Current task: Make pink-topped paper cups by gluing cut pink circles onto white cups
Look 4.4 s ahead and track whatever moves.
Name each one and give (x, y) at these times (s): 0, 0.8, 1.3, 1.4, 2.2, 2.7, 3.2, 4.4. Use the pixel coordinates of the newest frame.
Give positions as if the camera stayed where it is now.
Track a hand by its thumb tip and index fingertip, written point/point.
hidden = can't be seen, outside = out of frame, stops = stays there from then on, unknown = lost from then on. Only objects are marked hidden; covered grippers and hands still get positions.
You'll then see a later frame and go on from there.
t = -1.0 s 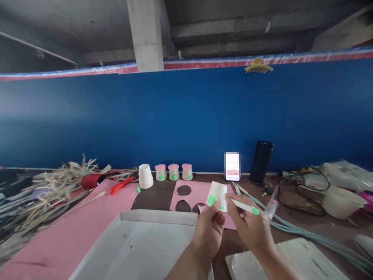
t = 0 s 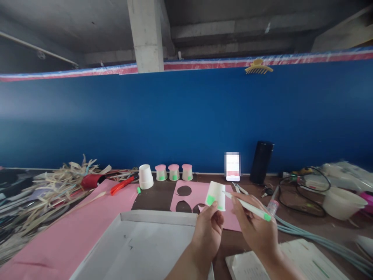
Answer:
left hand: (216, 203)/(214, 206) (220, 205)/(223, 205) (219, 205)/(222, 208) (218, 205)/(221, 208) stops

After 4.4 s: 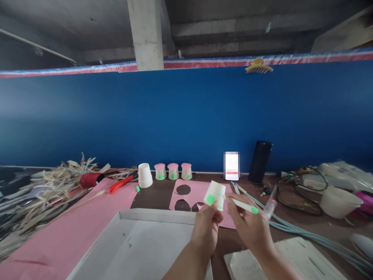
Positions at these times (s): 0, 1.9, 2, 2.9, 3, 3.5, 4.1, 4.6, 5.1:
left hand: (216, 201)/(217, 206) (206, 195)/(222, 199) (204, 194)/(219, 198) (208, 198)/(207, 201) (209, 199)/(208, 202) (210, 199)/(209, 202) stops

